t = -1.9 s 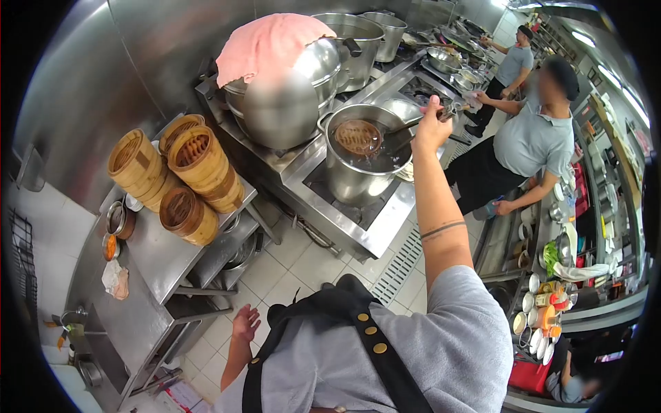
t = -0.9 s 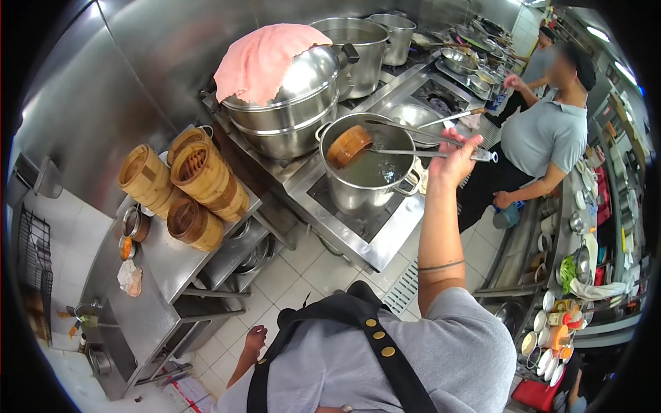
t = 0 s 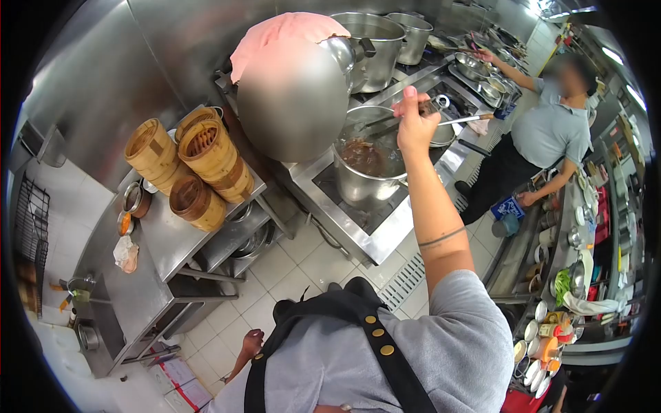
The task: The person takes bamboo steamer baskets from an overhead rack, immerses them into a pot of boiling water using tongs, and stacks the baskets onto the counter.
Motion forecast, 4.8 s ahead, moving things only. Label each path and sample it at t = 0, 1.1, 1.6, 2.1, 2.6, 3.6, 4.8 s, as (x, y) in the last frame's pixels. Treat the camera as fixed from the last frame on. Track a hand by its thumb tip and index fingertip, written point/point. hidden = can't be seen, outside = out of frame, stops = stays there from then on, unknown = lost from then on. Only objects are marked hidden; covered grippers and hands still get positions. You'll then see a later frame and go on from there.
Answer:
metal tongs with black tips: (398, 116) (400, 120) (403, 131) (412, 126) (405, 131) (425, 133) (426, 125)
dark brown bamboo steamer basket: (362, 158) (353, 155) (359, 149) (365, 143) (368, 154) (376, 122) (378, 63)
left hand: (264, 341)/(263, 335) (261, 330)/(259, 326) (259, 326)/(258, 322) (259, 322)/(259, 319) (255, 320)/(255, 317) (257, 326)/(255, 321) (255, 328)/(253, 327)
right hand: (407, 89)/(407, 107) (420, 70)/(417, 89) (417, 87)/(416, 106) (416, 94)/(421, 114) (398, 101)/(403, 121) (431, 112)/(435, 137) (452, 170)/(463, 173)

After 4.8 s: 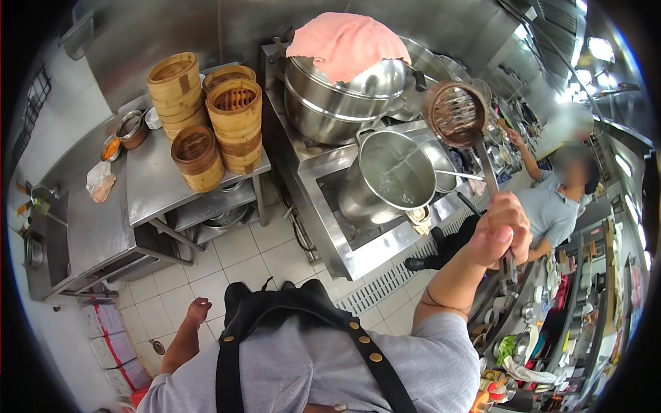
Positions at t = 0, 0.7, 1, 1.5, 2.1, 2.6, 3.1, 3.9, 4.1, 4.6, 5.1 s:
metal tongs with black tips: (492, 189) (464, 192) (454, 191) (446, 183) (135, 134) (133, 111) (68, 141) (31, 203) (27, 205) (28, 211) hidden
dark brown bamboo steamer basket: (455, 114) (412, 156) (406, 157) (389, 130) (178, 140) (183, 140) stops
left hand: (210, 305)/(207, 302) (213, 304)/(210, 301) (212, 305)/(209, 302) (203, 305)/(200, 301) (166, 337)/(166, 335) (143, 337)/(145, 336) unknown
right hand: (504, 230)/(499, 232) (484, 193)/(480, 209) (485, 193)/(479, 211) (511, 207)/(494, 217) (131, 84)/(141, 109) (128, 65)/(133, 78) (57, 119)/(73, 120) unknown

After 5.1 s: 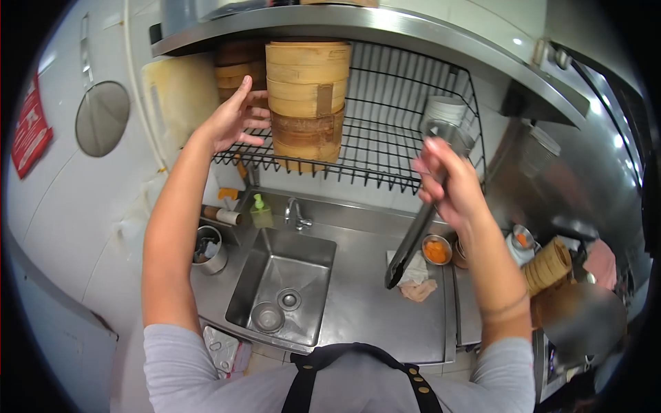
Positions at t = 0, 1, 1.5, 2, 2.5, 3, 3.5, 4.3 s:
metal tongs with black tips: (421, 222) (430, 186) (429, 210) (503, 291) outside hidden (596, 369) (589, 383)
stack of light and brown bamboo steamer baskets: (307, 101) (369, 97) (381, 99) (503, 150) (564, 345) (600, 362) (618, 332) (603, 346)
left hand: (250, 75)/(271, 98) (324, 89)/(341, 90) (333, 110)/(342, 86) (452, 166)/(441, 129) (552, 352)/(546, 330) (596, 357)/(595, 349) (621, 317)/(619, 321) (589, 334)/(589, 332)
right hand: (434, 143)/(430, 153) (404, 125)/(405, 106) (404, 152)/(415, 111) (505, 227)/(518, 182) (548, 379)/(562, 353) unknown

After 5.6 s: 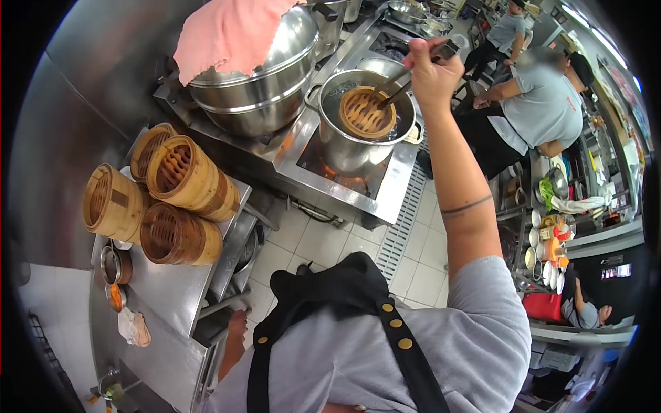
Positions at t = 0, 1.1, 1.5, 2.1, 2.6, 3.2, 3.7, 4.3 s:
metal tongs with black tips: (409, 76) (410, 64) (451, 88) (460, 102) (462, 99) (456, 97) (458, 101) (439, 117)
stack of light and brown bamboo steamer baskets: (367, 113) (392, 116) (401, 122) (394, 115) (394, 108) (390, 107) (385, 107) (385, 109)
left hand: (246, 313)/(247, 310) (300, 331)/(298, 328) (297, 347)/(297, 343) (299, 355)/(299, 351) (307, 349)/(303, 345) (311, 351)/(306, 343) (308, 344)/(305, 339) (303, 342)/(299, 338)
right hand: (413, 39)/(419, 50) (399, 29)/(401, 50) (471, 44)/(464, 59) (479, 74)/(468, 84) (481, 76)/(469, 85) (475, 73)/(465, 82) (477, 79)/(468, 88) (458, 83)/(452, 100)

